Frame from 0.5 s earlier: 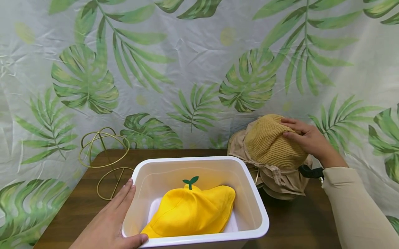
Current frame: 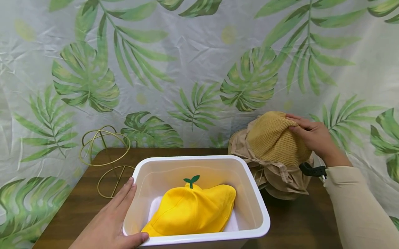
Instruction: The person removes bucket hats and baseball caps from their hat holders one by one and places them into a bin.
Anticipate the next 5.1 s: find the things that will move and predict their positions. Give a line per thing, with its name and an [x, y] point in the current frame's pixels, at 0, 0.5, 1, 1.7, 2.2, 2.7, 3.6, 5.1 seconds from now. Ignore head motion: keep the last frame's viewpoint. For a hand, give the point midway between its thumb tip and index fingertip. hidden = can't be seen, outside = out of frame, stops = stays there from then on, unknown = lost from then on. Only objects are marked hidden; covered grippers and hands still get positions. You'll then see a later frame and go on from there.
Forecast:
yellow knit bucket hat with beige brim: [273, 146] [277, 142] [276, 135] [271, 130] [261, 127] [239, 138] [199, 169] [195, 188]
right hand: [288, 124] [294, 117] [295, 108] [291, 97] [278, 90] [248, 98] [204, 128] [183, 176]

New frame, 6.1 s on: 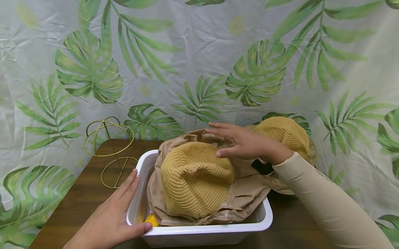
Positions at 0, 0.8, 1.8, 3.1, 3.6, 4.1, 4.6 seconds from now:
yellow knit bucket hat with beige brim: [199, 181] [197, 185] [193, 193] [187, 200] [188, 196] [183, 197] [181, 196]
right hand: [213, 142] [203, 156] [188, 182] [181, 194] [185, 176] [178, 203] [177, 199]

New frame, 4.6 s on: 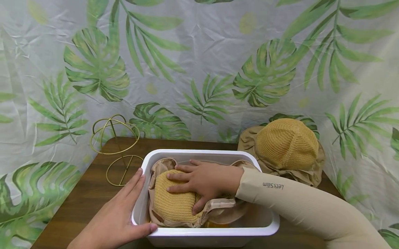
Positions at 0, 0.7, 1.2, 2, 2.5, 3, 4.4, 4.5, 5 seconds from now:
yellow knit bucket hat with beige brim: [187, 197] [187, 202] [198, 197] stops
right hand: [182, 200] [180, 204] [190, 175] [256, 141] [284, 129] [293, 126] stops

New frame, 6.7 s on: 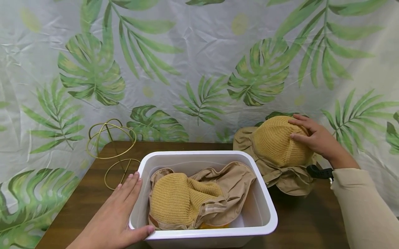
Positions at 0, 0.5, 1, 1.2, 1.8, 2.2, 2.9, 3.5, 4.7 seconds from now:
yellow knit bucket hat with khaki brim: [280, 149] [280, 149] [281, 148] [283, 144] [283, 135] [284, 128] [268, 126] [242, 127] [199, 170]
right hand: [291, 128] [292, 129] [296, 124] [297, 120] [303, 108] [304, 99] [287, 94] [261, 97] [205, 149]

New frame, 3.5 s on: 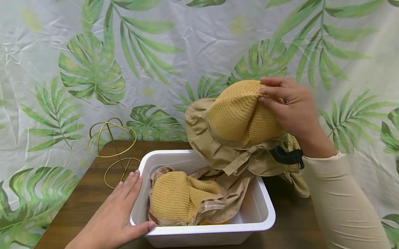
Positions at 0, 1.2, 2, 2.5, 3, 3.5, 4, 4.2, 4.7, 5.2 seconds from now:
yellow knit bucket hat with khaki brim: [242, 126] [200, 168] [198, 176] [198, 177] [199, 177] [199, 177] [199, 177] [198, 178] [196, 179] hidden
right hand: [260, 97] [205, 147] [199, 162] [197, 160] [200, 146] [202, 155] [202, 166] [201, 171] [197, 183] unknown

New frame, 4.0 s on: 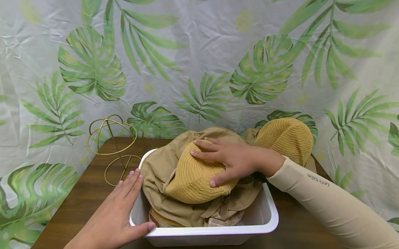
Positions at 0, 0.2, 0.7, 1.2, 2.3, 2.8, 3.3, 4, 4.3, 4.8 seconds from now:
yellow knit bucket hat with khaki brim: [201, 178] [199, 178] [197, 179] hidden [193, 187] [192, 190] [193, 187] [193, 187] [190, 189] [190, 192]
right hand: [204, 166] [203, 171] [198, 183] unknown

